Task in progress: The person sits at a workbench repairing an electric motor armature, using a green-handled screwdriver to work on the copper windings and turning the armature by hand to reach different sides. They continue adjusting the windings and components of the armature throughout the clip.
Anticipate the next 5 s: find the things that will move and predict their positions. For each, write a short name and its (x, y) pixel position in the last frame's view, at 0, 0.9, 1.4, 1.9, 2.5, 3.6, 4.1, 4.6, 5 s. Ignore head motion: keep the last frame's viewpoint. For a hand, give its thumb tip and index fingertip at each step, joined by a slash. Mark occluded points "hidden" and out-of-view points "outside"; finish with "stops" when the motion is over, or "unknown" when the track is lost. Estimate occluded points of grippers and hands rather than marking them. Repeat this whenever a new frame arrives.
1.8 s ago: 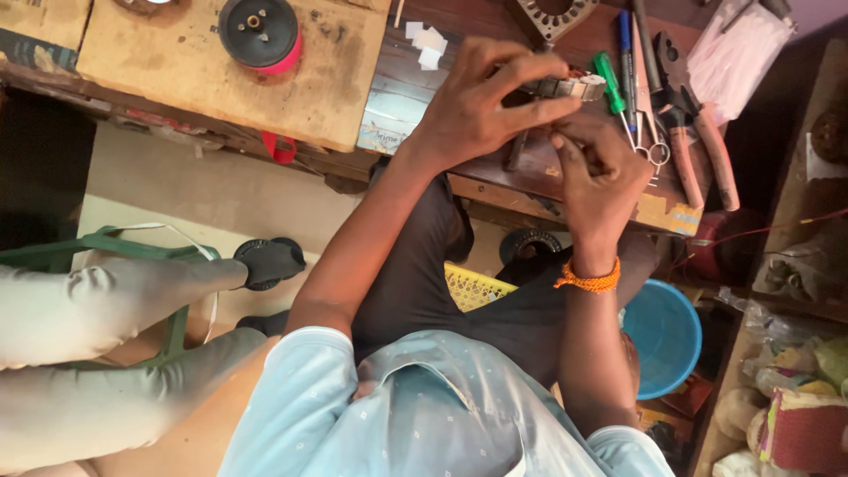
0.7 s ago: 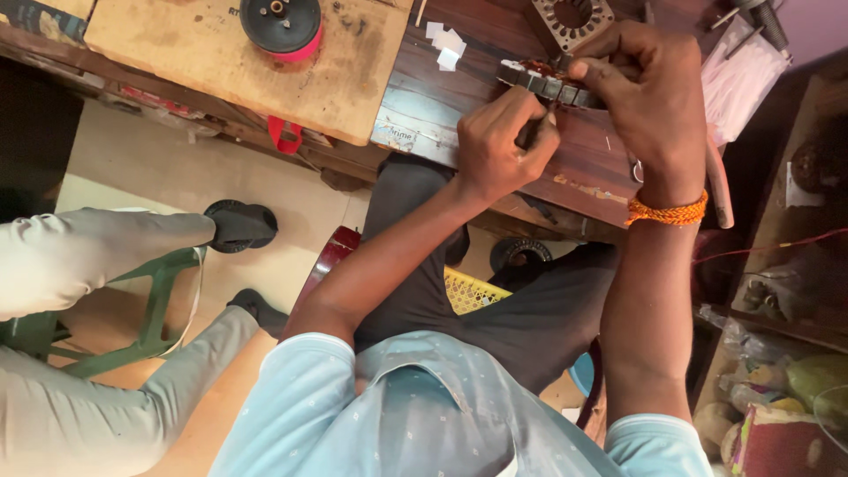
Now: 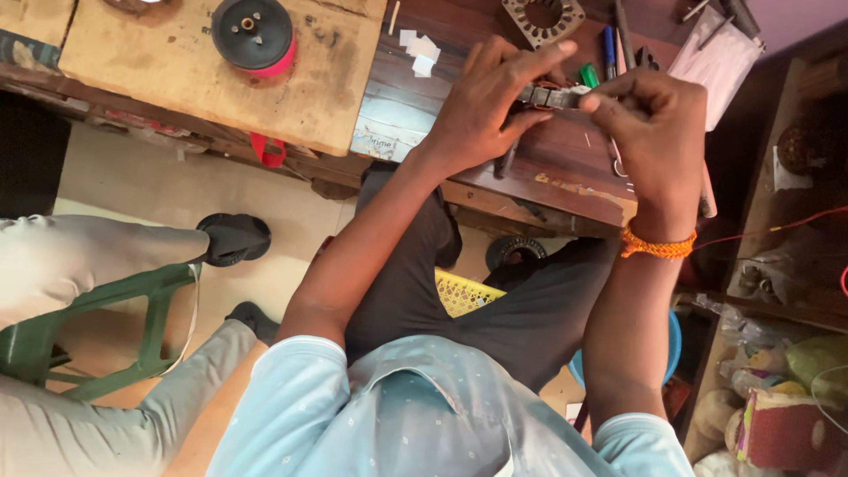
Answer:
motor armature with copper windings: (543, 97) (542, 93) (533, 86) (530, 85) (542, 97) (529, 87) (535, 97) (537, 92) (535, 89)
left hand: (549, 116)/(564, 51) (548, 113)/(573, 76) (545, 129)/(535, 122) (539, 109)/(518, 115) (553, 120)/(562, 69) (535, 115)/(519, 118) (552, 120)/(562, 79) (551, 128)/(566, 109) (538, 121)/(526, 119)
right hand: (590, 99)/(595, 102) (565, 128)/(570, 123) (565, 156)/(572, 148) (563, 58)/(562, 50) (590, 103)/(596, 101) (562, 63)/(570, 59) (597, 92)/(598, 85) (566, 133)/(570, 125) (578, 146)/(584, 141)

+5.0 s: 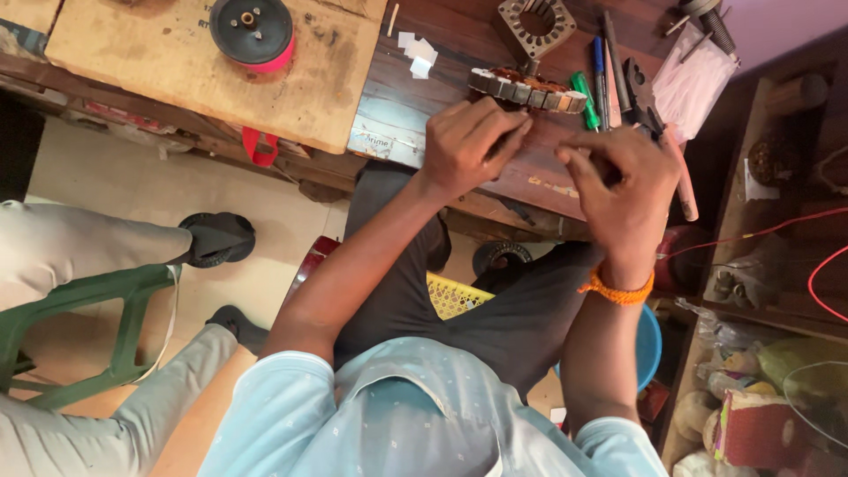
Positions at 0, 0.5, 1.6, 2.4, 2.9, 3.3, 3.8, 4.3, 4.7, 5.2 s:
left hand: (529, 123)/(518, 121) (527, 114)/(512, 118) (529, 116)/(552, 95) (516, 116)/(509, 116) (532, 116)/(533, 87) (533, 120)/(542, 62) (519, 142)/(539, 127) (524, 137)/(539, 124) (516, 117)/(509, 114) (531, 115)/(523, 96)
right hand: (568, 149)/(574, 144) (568, 59)/(574, 57) (543, 139)/(548, 136) (549, 113)/(555, 109) (556, 64)/(553, 54) (562, 111)/(570, 109) (540, 167)/(545, 163) (569, 168)/(575, 160) (552, 120)/(562, 115) (566, 62)/(570, 62)

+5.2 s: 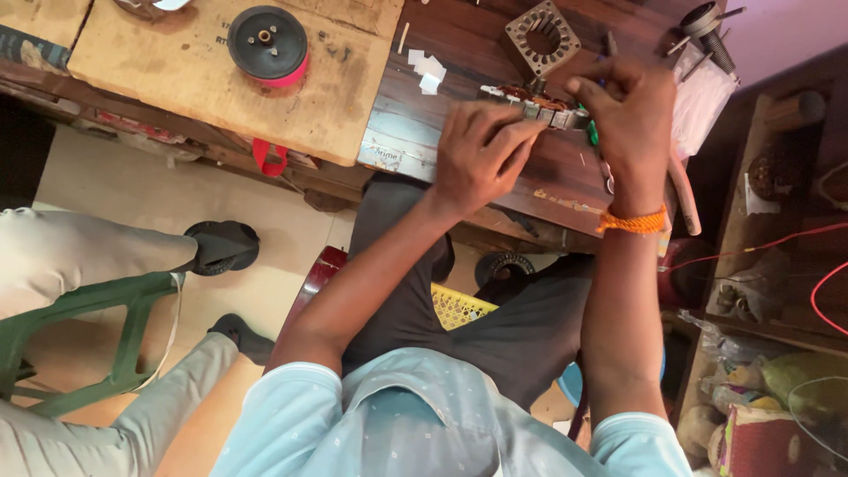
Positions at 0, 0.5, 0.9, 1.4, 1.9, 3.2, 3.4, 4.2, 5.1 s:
left hand: (538, 133)/(532, 114) (541, 138)/(558, 88) (533, 149)/(550, 139) (524, 130)/(508, 139) (551, 136)/(556, 111) (535, 107)/(562, 77) (542, 131)/(557, 84) (504, 102)/(475, 52) (513, 128)/(524, 82)
right hand: (572, 81)/(576, 82) (570, 143)/(577, 139) (547, 172)/(552, 169) (558, 105)/(566, 102) (579, 88)/(583, 87) (567, 143)/(564, 116) (568, 150)/(566, 127) (549, 156)/(552, 135) (542, 156)/(542, 141)

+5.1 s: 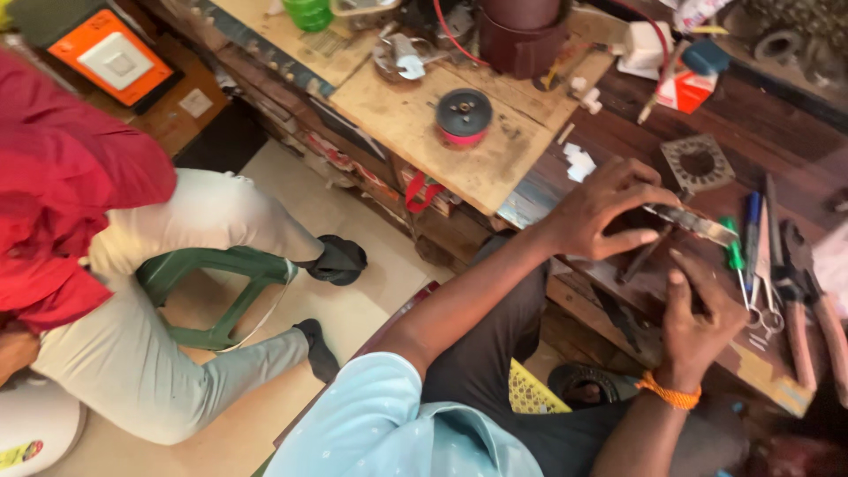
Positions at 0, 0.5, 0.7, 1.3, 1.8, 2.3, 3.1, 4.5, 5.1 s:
left hand: (652, 235)/(675, 197) (633, 239)/(662, 201) (623, 236)/(663, 203) (651, 248)/(678, 245) (661, 241)/(647, 242) (661, 241)/(642, 243) (670, 250)/(650, 252) (672, 262)/(683, 255) (664, 244)/(650, 245)
right hand: (674, 271)/(676, 258) (656, 278)/(661, 263) (654, 276)/(659, 261) (658, 278)/(663, 265) (687, 298)/(695, 286) (703, 252)/(718, 242) (719, 209)/(719, 203) (679, 288)/(688, 280) (713, 212)/(718, 207)

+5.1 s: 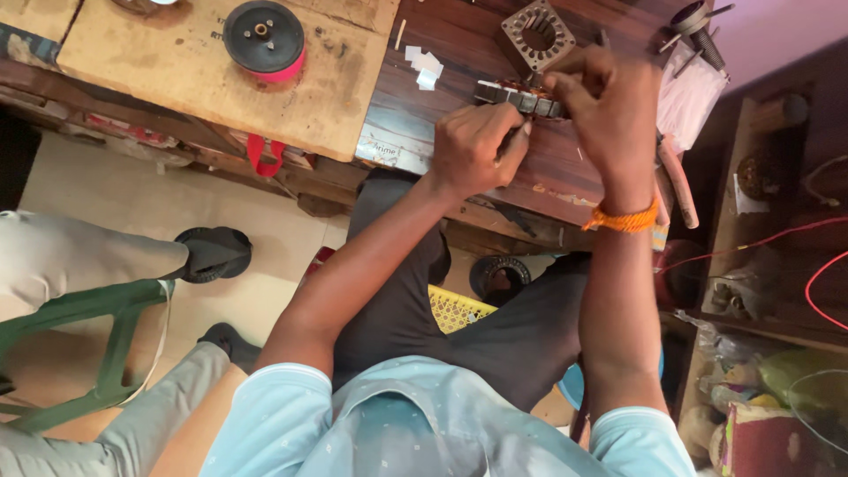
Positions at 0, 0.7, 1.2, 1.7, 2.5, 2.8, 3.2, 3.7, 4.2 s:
left hand: (522, 126)/(509, 132) (546, 131)/(558, 97) (541, 122)/(559, 99) (538, 137)/(527, 139) (549, 134)/(557, 112) (543, 129)/(552, 103) (541, 139)/(540, 131) (527, 124)/(512, 133) (555, 132)/(565, 94)
right hand: (556, 79)/(559, 71) (573, 139)/(577, 133) (560, 147)/(563, 139) (558, 170)/(564, 156) (580, 88)/(580, 84) (571, 136)/(575, 128) (557, 164)/(561, 152) (546, 92)/(560, 95) (585, 97)/(588, 94)

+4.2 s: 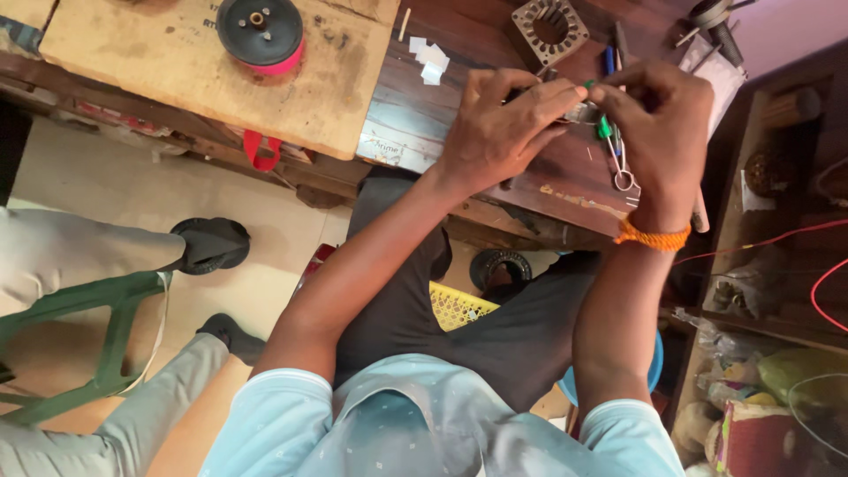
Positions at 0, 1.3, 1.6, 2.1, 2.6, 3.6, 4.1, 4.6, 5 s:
left hand: (563, 128)/(577, 90) (532, 123)/(519, 132) (554, 128)/(565, 114) (549, 131)/(569, 117) (535, 124)/(520, 135) (555, 118)/(578, 103) (553, 142)/(556, 131) (532, 122)/(517, 132) (553, 127)/(569, 106)
right hand: (596, 92)/(600, 89) (572, 65)/(573, 65) (597, 86)/(597, 83) (562, 141)/(571, 138) (594, 135)/(600, 125) (608, 123)/(610, 118) (562, 163)/(571, 159) (566, 78)/(569, 80) (594, 83)/(593, 80)

